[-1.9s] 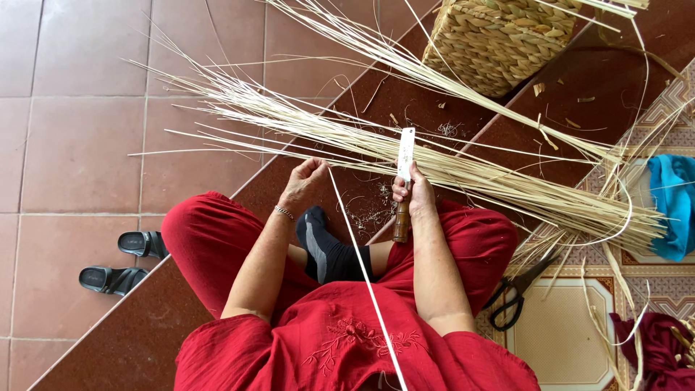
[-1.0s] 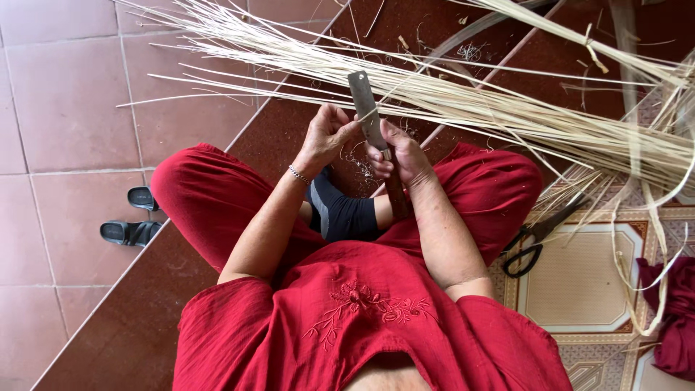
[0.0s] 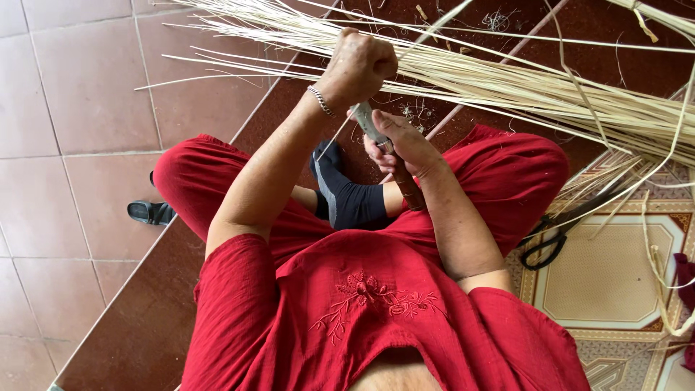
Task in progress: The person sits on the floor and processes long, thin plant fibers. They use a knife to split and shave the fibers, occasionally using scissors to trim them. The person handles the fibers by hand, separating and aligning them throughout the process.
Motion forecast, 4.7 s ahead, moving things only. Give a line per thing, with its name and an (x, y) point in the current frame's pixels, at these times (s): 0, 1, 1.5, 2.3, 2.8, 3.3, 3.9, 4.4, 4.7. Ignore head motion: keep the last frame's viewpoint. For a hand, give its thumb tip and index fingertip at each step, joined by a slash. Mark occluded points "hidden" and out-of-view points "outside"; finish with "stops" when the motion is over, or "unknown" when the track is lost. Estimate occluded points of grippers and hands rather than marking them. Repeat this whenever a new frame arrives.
wooden-handled knife: (384, 147) (470, 121) (485, 124) (480, 83) (452, 94) (441, 119) (460, 107) (430, 99) (417, 97)
long pale split fiber strip: (410, 49) outside (283, 19) (316, 80) (390, 102) (382, 103) (390, 92) (385, 83) (388, 89)
left hand: (387, 54)/(388, 70) (240, 57)/(234, 58) (200, 87)/(196, 90) (96, 201)/(93, 193) (124, 230)/(107, 193) (359, 149)/(354, 61) (352, 104)/(356, 69) (373, 101)/(378, 100) (378, 108)/(375, 108)
right hand: (379, 114)/(353, 116) (495, 108)/(463, 91) (513, 109)/(482, 90) (512, 62)/(466, 48) (474, 76)/(425, 77) (463, 99)/(413, 98) (487, 82)/(429, 93) (399, 104)/(395, 85) (390, 96)/(388, 104)

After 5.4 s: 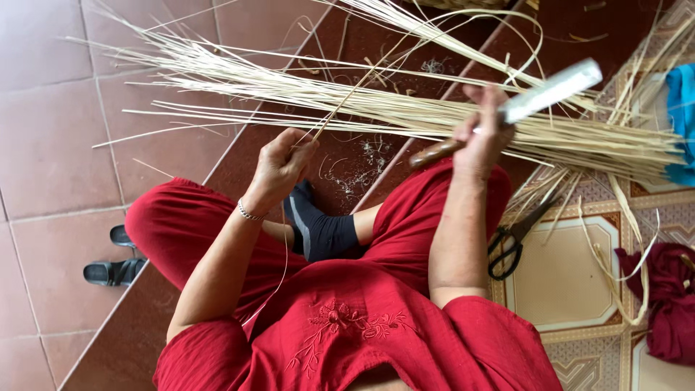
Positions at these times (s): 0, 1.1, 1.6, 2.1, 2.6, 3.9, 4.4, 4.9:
wooden-handled knife: (507, 113) (453, 83) (517, 110) (517, 100) (377, 130) (388, 135) (386, 132) (382, 134)
long pale split fiber strip: (337, 111) (365, 102) (345, 62) (298, 55) (310, 179) (279, 176) (266, 207) (297, 188)
left hand: (312, 144)/(314, 145) (301, 143)/(314, 152) (186, 75)/(188, 84) (37, 118)/(47, 118) (256, 210)/(252, 207) (203, 254)/(199, 251) (175, 279)/(170, 274) (327, 267)/(338, 212)
right hand: (492, 94)/(490, 89) (424, 70)/(423, 58) (509, 85)/(506, 85) (500, 78)/(505, 74) (404, 109)/(342, 108) (378, 129)/(364, 100) (373, 122)/(362, 115) (359, 130)/(344, 137)

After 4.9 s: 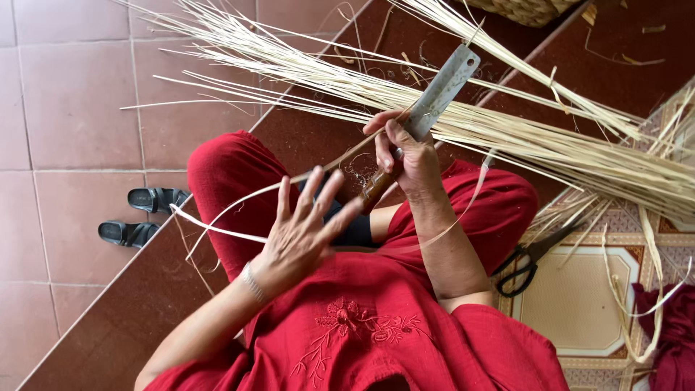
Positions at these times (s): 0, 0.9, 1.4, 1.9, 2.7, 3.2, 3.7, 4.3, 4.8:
wooden-handled knife: (415, 128) (391, 164) (363, 152) (396, 133) (464, 125) (337, 193) (389, 167) (474, 140) (590, 114)
long pale split fiber strip: (320, 171) (314, 154) (319, 168) (314, 168) (255, 148) (321, 176) (322, 187) (317, 193) (305, 180)
left hand: (338, 254)/(360, 200) (301, 166)/(306, 163) (299, 184)/(308, 180) (278, 197)/(289, 191) (249, 161)/(252, 155) (310, 190)/(315, 185) (312, 198)/(318, 193) (301, 203)/(306, 196) (298, 190)/(302, 183)
right hand: (393, 121)/(376, 126) (393, 132)/(371, 116) (364, 147)/(349, 120) (398, 125)/(392, 105) (471, 120)/(455, 95) (339, 187)/(326, 167) (393, 161)/(387, 147) (482, 130)/(481, 115) (604, 91)/(607, 81)

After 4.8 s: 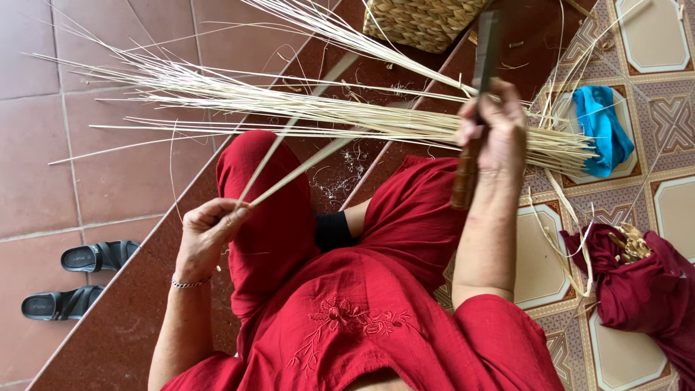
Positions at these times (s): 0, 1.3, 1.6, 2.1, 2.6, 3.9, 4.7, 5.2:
wooden-handled knife: (478, 112) (356, 188) (306, 234) (320, 207) (354, 171) (343, 205) (377, 194) (321, 213)
long pale split fiber strip: (252, 202) (271, 216) (285, 215) (286, 216) (279, 218) (275, 210) (276, 213) (277, 219)
left hand: (246, 212)/(249, 206) (261, 235)/(273, 229) (278, 228)/(288, 216) (276, 233)/(286, 224) (265, 238)/(274, 231) (267, 226)/(273, 217) (270, 228)/(274, 219) (271, 232)/(278, 220)
right hand: (483, 94)/(483, 87) (351, 156)/(323, 142) (303, 226)/(287, 208) (320, 200)/(311, 190) (352, 160)/(348, 153) (341, 191)/(329, 169) (380, 181)/(385, 136) (323, 214)/(310, 188)

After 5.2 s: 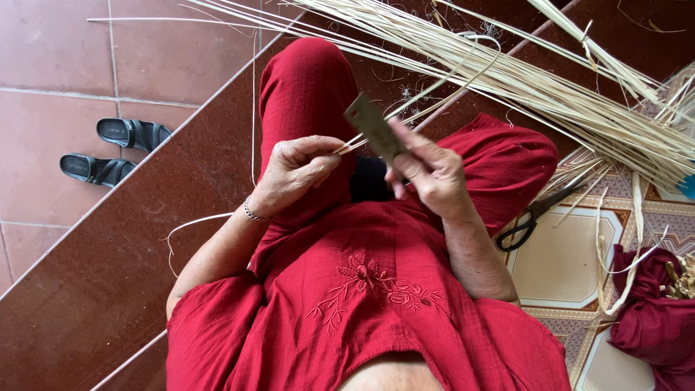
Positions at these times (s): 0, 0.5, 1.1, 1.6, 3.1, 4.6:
wooden-handled knife: (399, 159) (584, 120) (617, 155) (518, 116) (518, 119) (550, 159)
long pale split fiber strip: (347, 148) (353, 147) (320, 110) outside (219, 245) (120, 259)
left hand: (335, 159)/(347, 149) (331, 160)/(343, 150) (292, 127)/(301, 118) outside (200, 170)/(199, 168) (449, 87)/(457, 79)
right hand: (399, 160)/(398, 127) (593, 117)/(637, 93) (638, 153)/(669, 136) (535, 90)/(529, 82) (529, 83)/(526, 78) (583, 155)/(560, 119)

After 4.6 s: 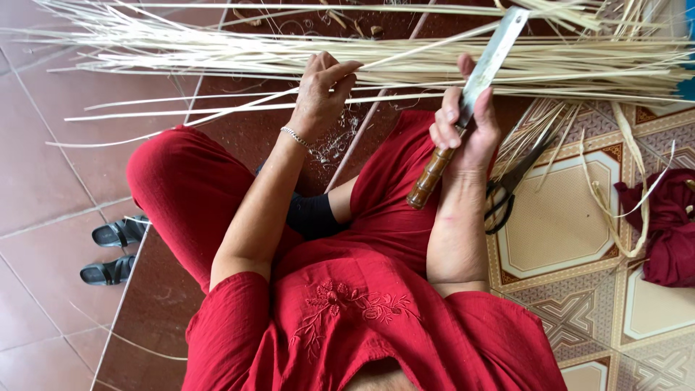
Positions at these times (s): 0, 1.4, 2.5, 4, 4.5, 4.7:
wooden-handled knife: (469, 109) (364, 134) (349, 162) stops
long pale fiber strip: (315, 85) (193, 126) (166, 147) (170, 160) stops
left hand: (353, 79)/(357, 67) (294, 95)/(295, 85) (309, 125)/(310, 119) (313, 130)/(306, 131) stops
right hand: (495, 93)/(462, 65) (371, 119)/(340, 68) (364, 147)/(324, 108) (362, 142)/(316, 118) stops

